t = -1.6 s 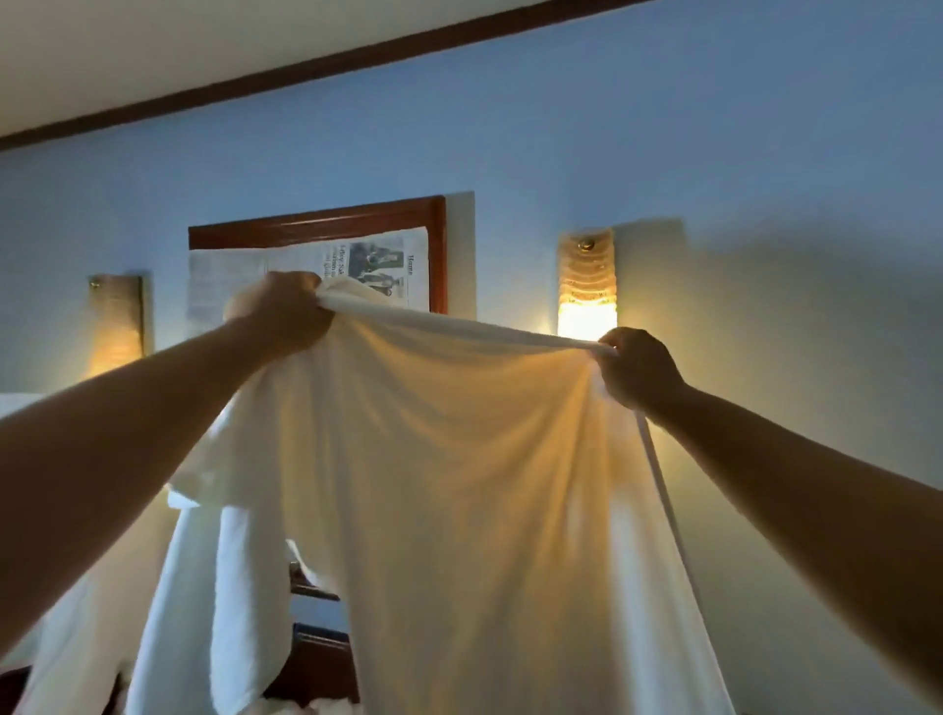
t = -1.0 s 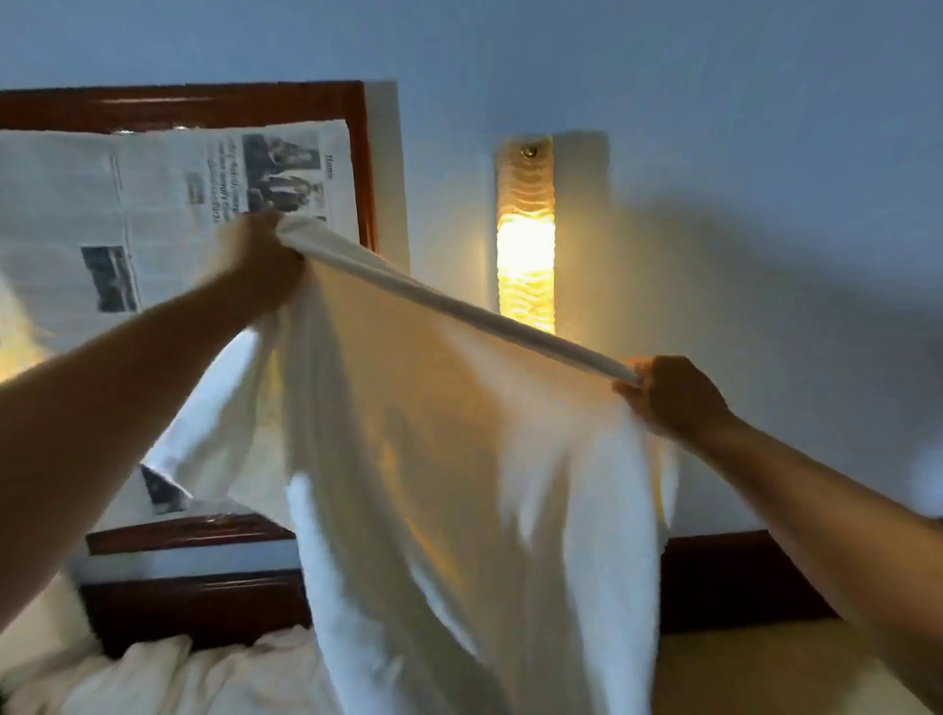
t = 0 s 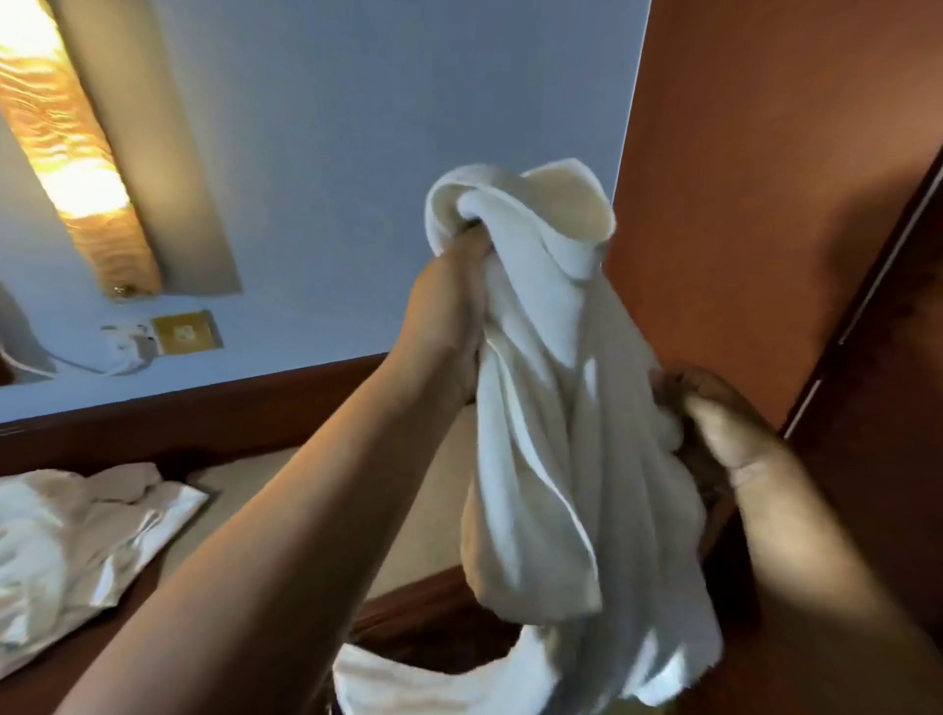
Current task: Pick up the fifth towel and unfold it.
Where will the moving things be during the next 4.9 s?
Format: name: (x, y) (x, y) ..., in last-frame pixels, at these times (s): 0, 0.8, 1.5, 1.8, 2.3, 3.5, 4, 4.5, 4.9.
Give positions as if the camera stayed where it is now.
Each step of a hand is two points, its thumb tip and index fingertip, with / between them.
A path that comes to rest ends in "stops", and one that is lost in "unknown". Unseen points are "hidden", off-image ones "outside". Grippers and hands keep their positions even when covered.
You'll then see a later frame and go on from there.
white towel: (575, 457) (479, 708) (335, 666) (349, 661) (386, 698) (480, 635) (472, 677) outside outside
left hand: (505, 222)/(530, 248) (467, 568)/(482, 542) unknown
right hand: (661, 400)/(625, 393) (475, 528)/(481, 516) (538, 607)/(543, 616) (589, 580)/(598, 596) (564, 473)/(564, 476) (536, 523)/(529, 532) (524, 563)/(528, 552) (540, 602)/(527, 559) (491, 713)/(475, 706)

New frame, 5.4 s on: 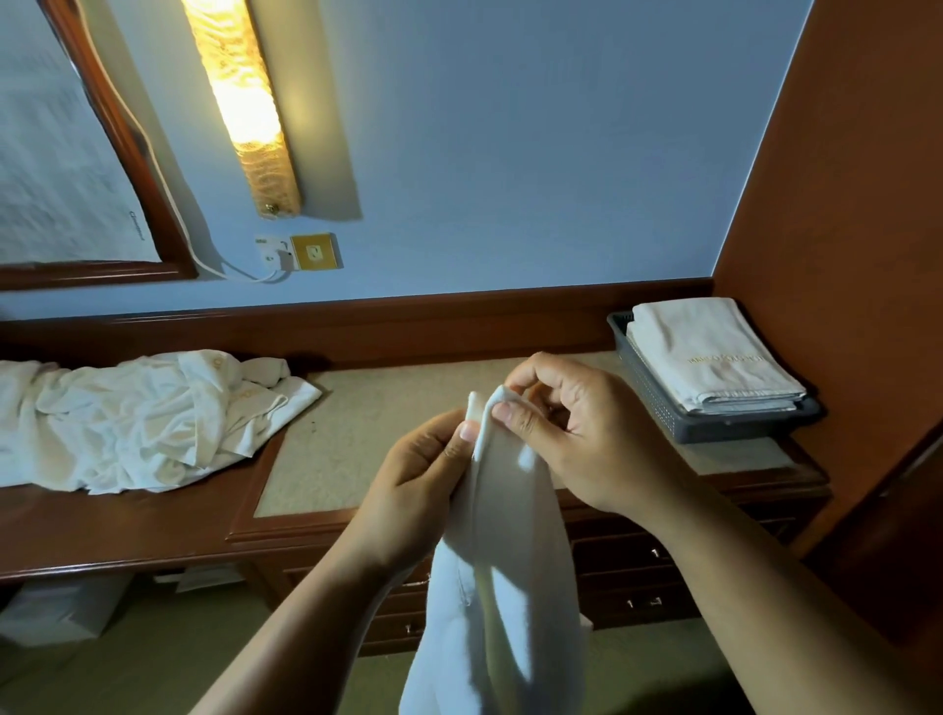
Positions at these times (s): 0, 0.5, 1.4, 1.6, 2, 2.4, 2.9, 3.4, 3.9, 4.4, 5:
white towel: (498, 575) (491, 584) (334, 504) (293, 499) (290, 531) (393, 548) (450, 599) (457, 571) (483, 578) (459, 574) (462, 543)
left hand: (476, 417)/(513, 422) (498, 424)/(502, 456) (358, 396)/(351, 390) (330, 404)/(336, 405) (332, 454)/(341, 463) (334, 543)/(331, 548) (231, 647)/(223, 650) (253, 556)/(260, 551) (309, 529)/(319, 520) (475, 489)/(479, 471) (454, 451)/(442, 436)
right hand: (496, 403)/(504, 407) (502, 418)/(508, 412) (375, 374)/(369, 373) (327, 365)/(326, 365) (321, 411)/(318, 414) (477, 430)/(469, 426) (640, 458)/(640, 458) (664, 512)/(663, 510) (649, 526)/(649, 523) (474, 509)/(467, 506) (489, 457)/(479, 467)

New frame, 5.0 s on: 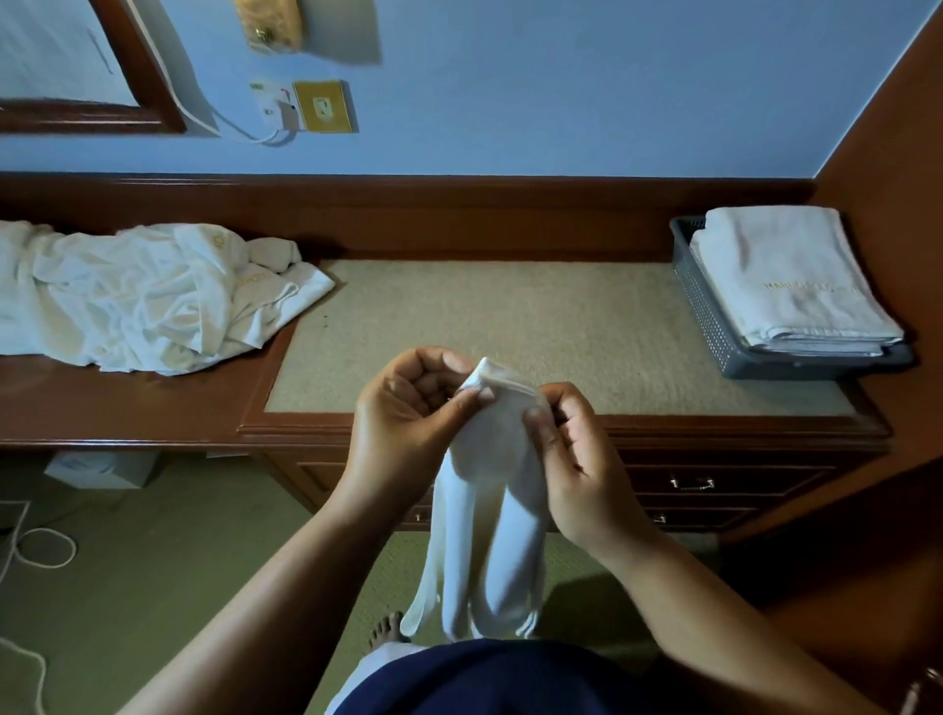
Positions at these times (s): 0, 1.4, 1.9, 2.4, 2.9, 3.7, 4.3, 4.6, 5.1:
white towel: (486, 509) (445, 526) (534, 479) (439, 493) (489, 508) (522, 563) (470, 506) (474, 482) (495, 504)
left hand: (485, 395)/(470, 373) (498, 398)/(507, 385) (362, 521)/(367, 515) (194, 461)/(179, 464) (425, 441)/(437, 433) (566, 421)/(558, 404) (488, 354)/(487, 362) (476, 315)/(472, 322) (473, 358)/(495, 354)
right hand: (529, 407)/(514, 416) (526, 439)/(546, 432) (683, 284)/(709, 301) (706, 410)/(718, 409) (530, 396)/(506, 387) (567, 381)/(590, 371) (514, 366)/(542, 351) (511, 383)/(512, 382) (516, 375)/(528, 385)

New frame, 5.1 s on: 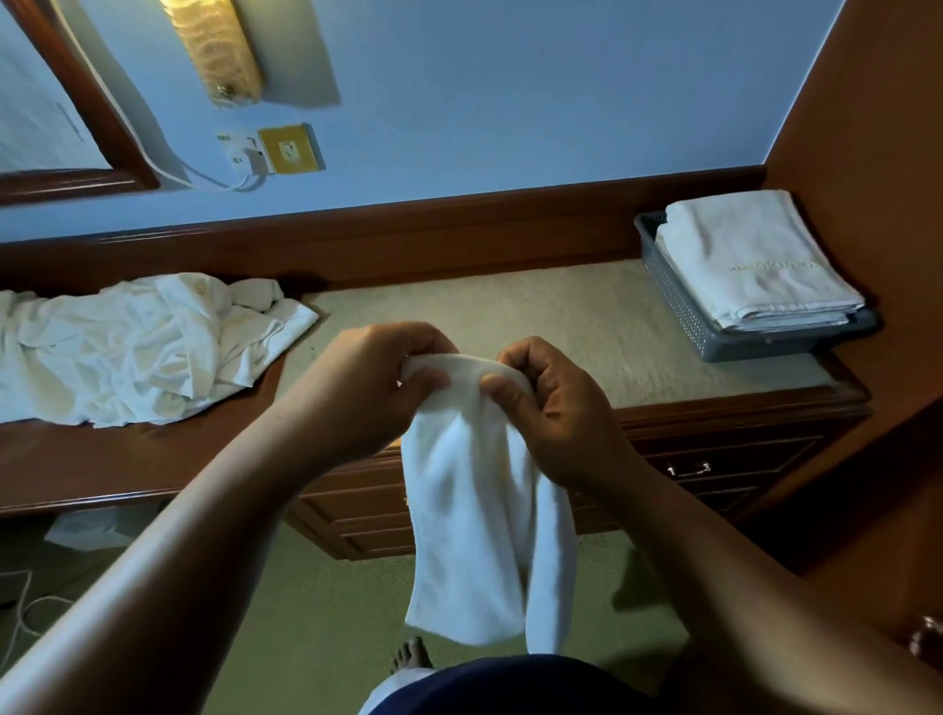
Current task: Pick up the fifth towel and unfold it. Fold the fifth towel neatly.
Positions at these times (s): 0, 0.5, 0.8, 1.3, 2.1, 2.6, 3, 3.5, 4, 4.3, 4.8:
white towel: (479, 501) (528, 478) (498, 453) (426, 475) (432, 320) (455, 305) (464, 364) (452, 354) (464, 334) (474, 350) (473, 353)
left hand: (444, 367)/(463, 360) (488, 366)/(488, 361) (444, 297)/(449, 290) (155, 366)/(150, 359) (240, 260)/(231, 254) (300, 239)/(303, 239) unknown
right hand: (485, 377)/(498, 386) (511, 354)/(526, 374) (502, 391)/(517, 403) (632, 486)/(658, 490) (612, 230)/(628, 228) (585, 205)/(591, 207) (562, 256)/(578, 253) (624, 396)/(658, 395) (639, 417)/(651, 422) (648, 463)/(661, 475) (668, 461)/(684, 457)

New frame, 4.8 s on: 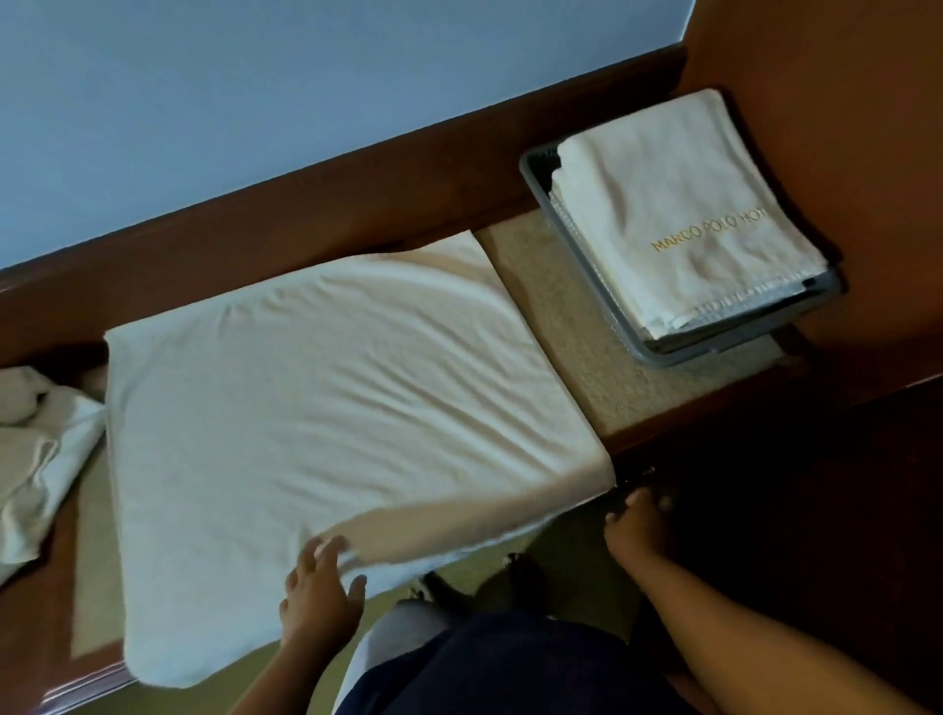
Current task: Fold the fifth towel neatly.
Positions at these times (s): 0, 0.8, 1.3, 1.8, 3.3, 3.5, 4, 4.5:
white towel: (339, 435) (304, 431) (249, 466) (287, 448) (394, 437) (392, 454) (394, 435) (399, 419)
left hand: (359, 577)/(343, 544) (139, 650)/(139, 663) (109, 655)/(119, 678) (144, 664)/(130, 675) (319, 672)/(326, 681) (322, 697)/(322, 695) outside/(277, 711) (348, 574)/(342, 534)
right hand: (610, 518)/(628, 504) (276, 574)/(264, 554) (139, 555)/(99, 587) (149, 456)/(131, 474) (413, 580)/(417, 595) (424, 588)/(433, 611) (473, 606)/(476, 571) (552, 470)/(589, 443)

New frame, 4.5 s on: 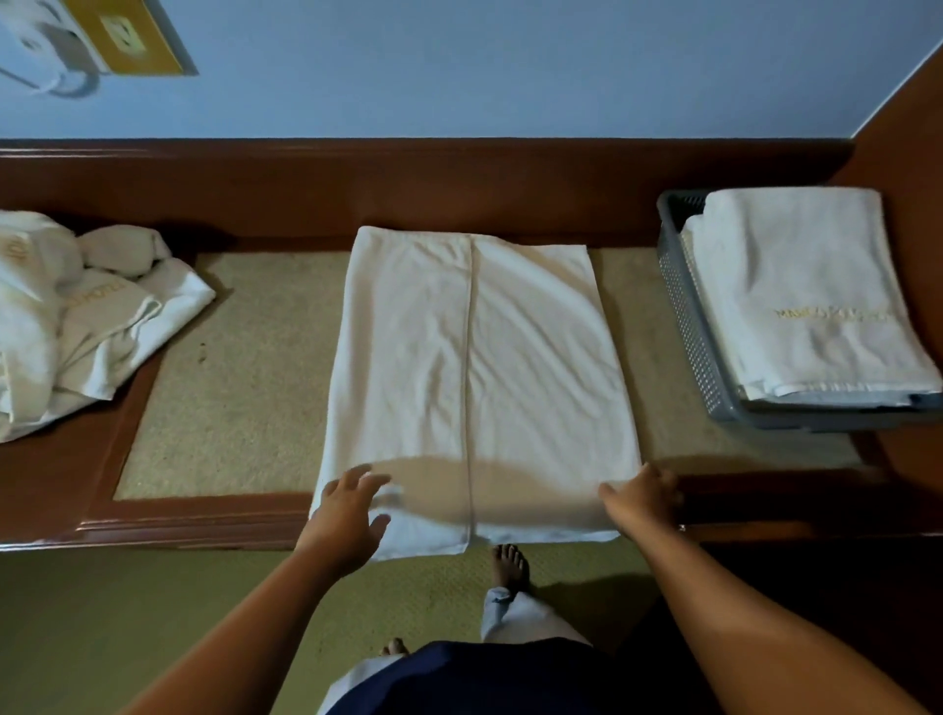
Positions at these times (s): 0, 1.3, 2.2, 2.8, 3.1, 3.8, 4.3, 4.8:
white towel: (474, 391) (391, 411) (404, 369) (410, 349) (410, 348) (404, 378) (399, 384) (394, 427)
left hand: (386, 515)/(389, 477) (235, 560)/(239, 543) (424, 448)/(408, 402) (403, 267)/(390, 245) (394, 259)/(378, 232) (357, 480)/(335, 452) (363, 531)/(321, 541) (324, 604)/(317, 602)
right hand: (600, 489)/(641, 477) (312, 553)/(309, 492) (483, 396)/(474, 362) (442, 327)/(436, 301) (434, 264)/(450, 236) (470, 461)/(477, 434) (443, 539)/(462, 547) (445, 580)/(457, 576)

